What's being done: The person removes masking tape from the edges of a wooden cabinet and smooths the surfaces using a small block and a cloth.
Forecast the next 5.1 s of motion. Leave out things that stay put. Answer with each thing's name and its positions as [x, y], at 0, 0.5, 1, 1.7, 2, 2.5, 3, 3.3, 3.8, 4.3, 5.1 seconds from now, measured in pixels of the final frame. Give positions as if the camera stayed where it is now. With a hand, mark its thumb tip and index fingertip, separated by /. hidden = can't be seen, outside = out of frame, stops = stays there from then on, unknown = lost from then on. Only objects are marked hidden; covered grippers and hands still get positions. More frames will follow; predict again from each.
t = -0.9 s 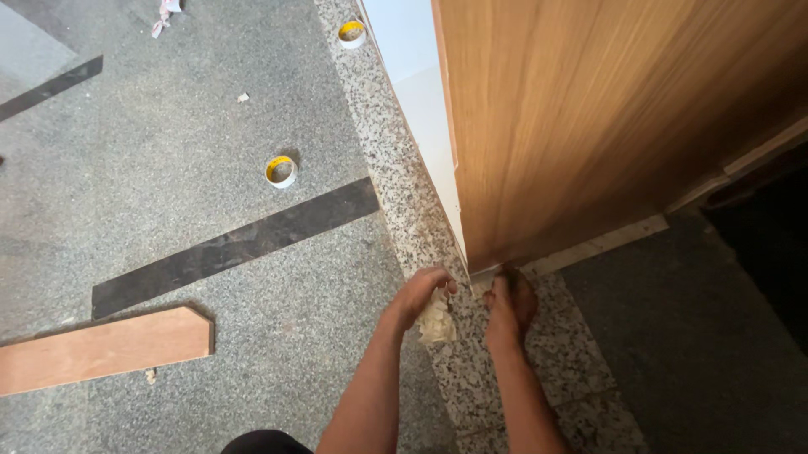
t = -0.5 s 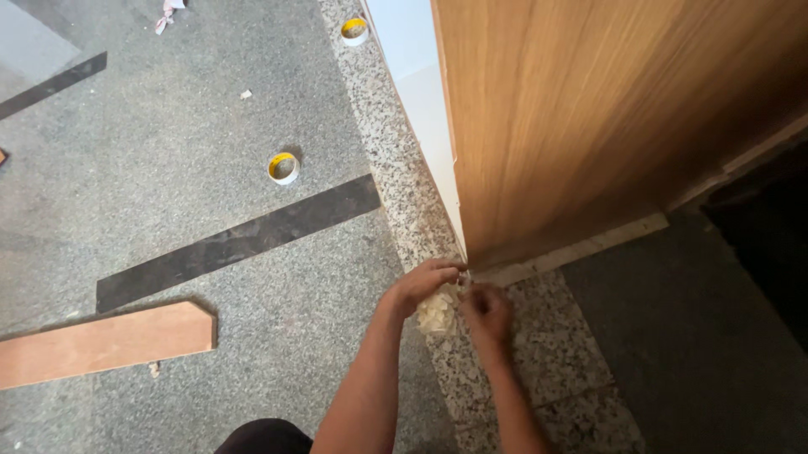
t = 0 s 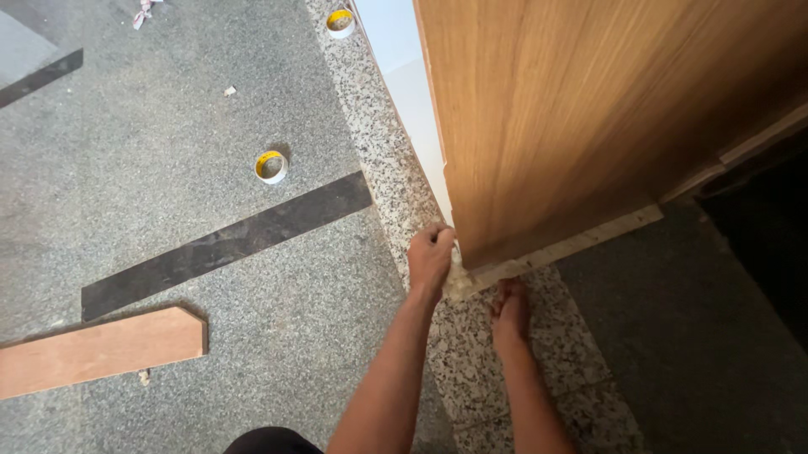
crumpled wad of masking tape: [457, 284] [450, 284] [421, 294] [435, 320] [435, 323] [394, 295] [384, 284] [414, 301] [444, 325] [432, 328] [417, 319]
left hand: [449, 234]/[453, 237] [436, 228]/[432, 232] [398, 257]/[414, 261] [444, 271]/[448, 275] [455, 268]/[459, 274] [421, 253]/[421, 255] [353, 260]/[344, 236] [398, 267]/[406, 267] [457, 281]/[458, 278] [452, 288]/[454, 278] [441, 287]/[440, 268]
right hand: [512, 280]/[501, 286] [497, 264]/[491, 264] [499, 278]/[494, 271] [488, 272]/[494, 264] [472, 283]/[471, 279] [492, 278]/[484, 286] [489, 267]/[484, 272] [492, 279]/[495, 270] [482, 268]/[488, 265] [478, 295]/[485, 283] [491, 282]/[498, 280]

